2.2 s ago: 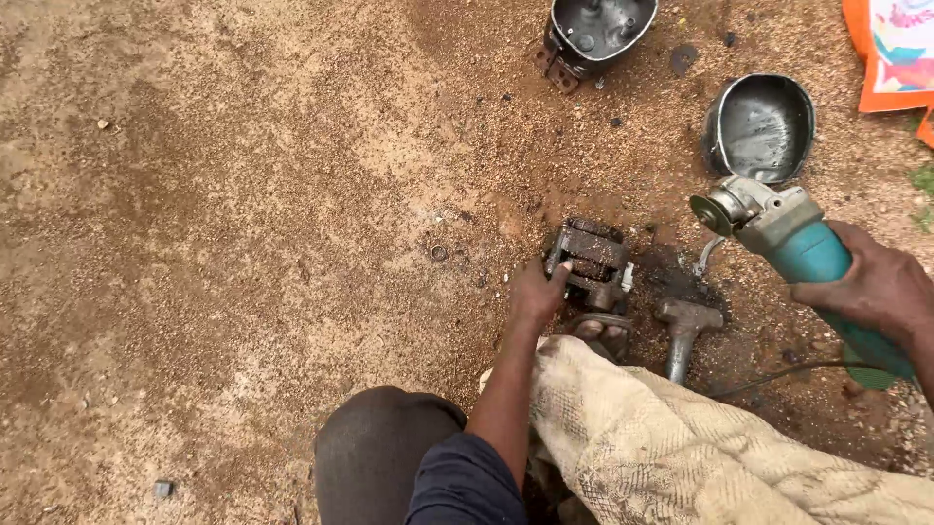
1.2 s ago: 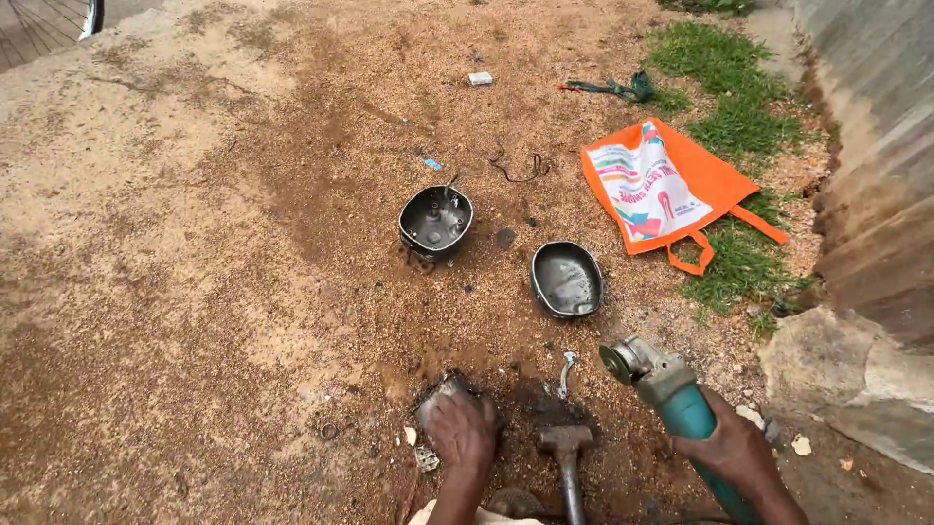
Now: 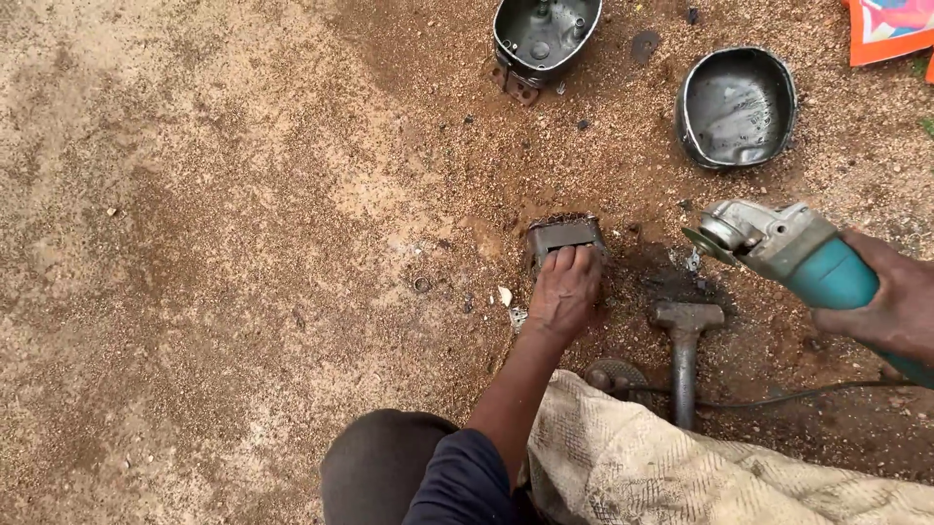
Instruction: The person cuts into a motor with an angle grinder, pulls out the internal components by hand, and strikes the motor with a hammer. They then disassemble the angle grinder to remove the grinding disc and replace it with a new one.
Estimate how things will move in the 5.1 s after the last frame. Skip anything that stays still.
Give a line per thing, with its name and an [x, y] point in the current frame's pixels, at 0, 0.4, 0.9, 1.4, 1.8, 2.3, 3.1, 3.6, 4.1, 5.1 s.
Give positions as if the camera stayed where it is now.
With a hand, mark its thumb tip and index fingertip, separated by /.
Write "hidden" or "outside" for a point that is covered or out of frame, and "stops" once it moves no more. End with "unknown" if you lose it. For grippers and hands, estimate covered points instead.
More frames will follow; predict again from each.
teal angle grinder: [820, 268] [740, 210] [685, 202] [692, 198] [698, 199] [690, 211] [656, 216] [661, 213] [656, 215] [687, 227]
dark metal motor core: [566, 252] [561, 252] [560, 254] [566, 257] [566, 257] [548, 252] [539, 264] [545, 265] [545, 265] [530, 269]
left hand: [582, 289]/[590, 242] [553, 283]/[576, 250] [563, 283]/[575, 251] [570, 287]/[589, 254] [564, 288]/[585, 257] [579, 294]/[555, 254] [568, 291]/[542, 267] [572, 294]/[548, 267] [573, 295]/[550, 267] [554, 302]/[531, 273]
right hand: [821, 321]/[835, 248] [755, 261]/[749, 191] [703, 251]/[691, 179] [710, 244]/[693, 171] [716, 246]/[696, 174] [706, 260]/[689, 187] [677, 260]/[657, 188] [675, 260]/[656, 191] [674, 262]/[650, 191] [702, 274]/[693, 208]

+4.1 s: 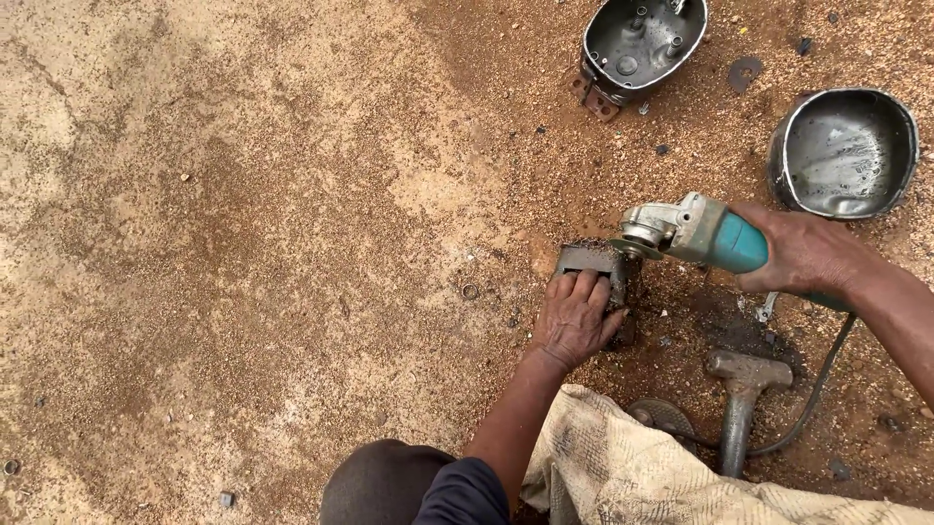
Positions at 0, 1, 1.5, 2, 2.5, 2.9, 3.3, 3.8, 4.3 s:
teal angle grinder: [731, 241] [764, 257] [728, 262] [719, 260] [721, 256] [726, 256] [730, 255] [723, 253] [718, 254]
dark metal motor core: [598, 277] [582, 279] stops
left hand: [624, 314]/[603, 280] [602, 317]/[581, 283] [599, 322]/[580, 286] [602, 320]/[584, 283] [605, 317]/[587, 283] stops
right hand: [743, 295]/[729, 213] [772, 312]/[775, 236] [733, 311]/[727, 233] [721, 308]/[722, 230] [723, 304]/[727, 229] [731, 307]/[728, 231] [734, 305]/[731, 227] [728, 304]/[722, 228] [722, 304]/[717, 229]

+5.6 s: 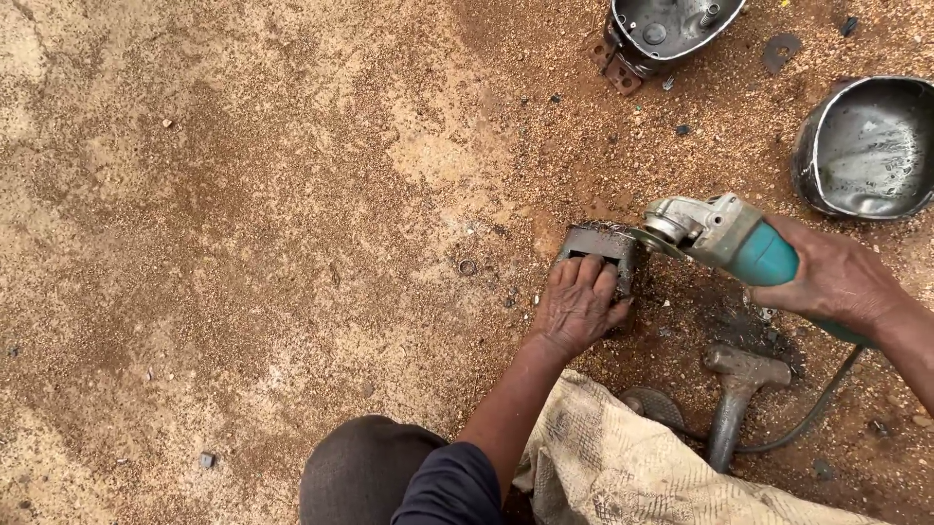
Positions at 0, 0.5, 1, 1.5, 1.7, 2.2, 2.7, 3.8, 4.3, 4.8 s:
teal angle grinder: [754, 251] [755, 246] [746, 232] [730, 241] [735, 244] [726, 241] stops
dark metal motor core: [601, 262] [599, 261] [598, 256] [596, 270] [601, 281] [596, 288] [595, 290] [597, 284] stops
left hand: [626, 305]/[608, 267] [626, 302]/[610, 264] [625, 300]/[613, 260] [617, 306]/[600, 270] [617, 314]/[602, 277] [613, 311]/[598, 282] [611, 311]/[593, 282] [609, 307]/[596, 276] stops
right hand: [751, 301]/[761, 221] [755, 299]/[761, 214] [749, 285]/[747, 200] [728, 297]/[733, 212] [735, 290]/[741, 206] [736, 292]/[735, 210] [730, 293]/[727, 213] [737, 291]/[733, 207] [731, 294]/[728, 209] [724, 291]/[729, 207]

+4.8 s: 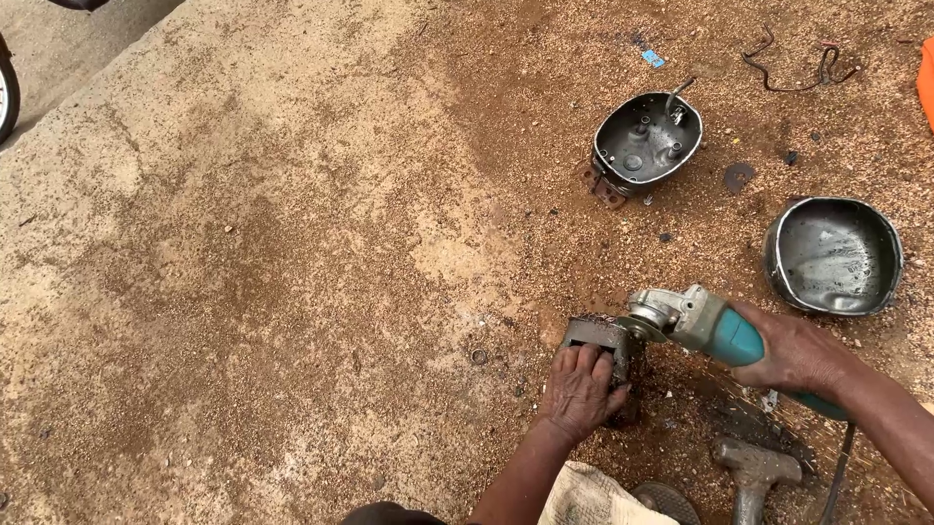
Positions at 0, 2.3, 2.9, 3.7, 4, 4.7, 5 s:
teal angle grinder: [728, 334] [738, 346] [744, 332] [755, 356] [731, 365] [721, 342] [724, 332]
dark metal motor core: [601, 354] [603, 373] [615, 350] [641, 356] [641, 356] [601, 347] [597, 347]
left hand: [625, 390]/[605, 359] [640, 412]/[619, 384] [636, 387]/[617, 348] [638, 391]/[622, 357] [628, 477]/[619, 477] [612, 369]/[595, 340] [617, 381]/[595, 356]
right hand: [732, 383]/[728, 304] [747, 385]/[728, 337] [754, 385]/[744, 306] [750, 399]/[754, 321] [729, 407]/[727, 332] [719, 389]/[716, 315] [730, 382]/[722, 305]

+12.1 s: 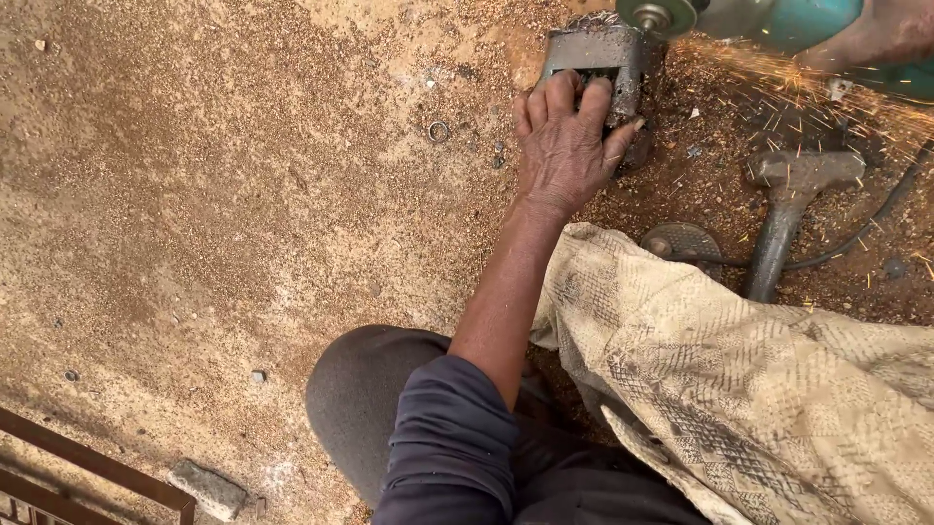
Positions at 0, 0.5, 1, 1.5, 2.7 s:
teal angle grinder: hidden [816, 20] [796, 8] [785, 19] hidden

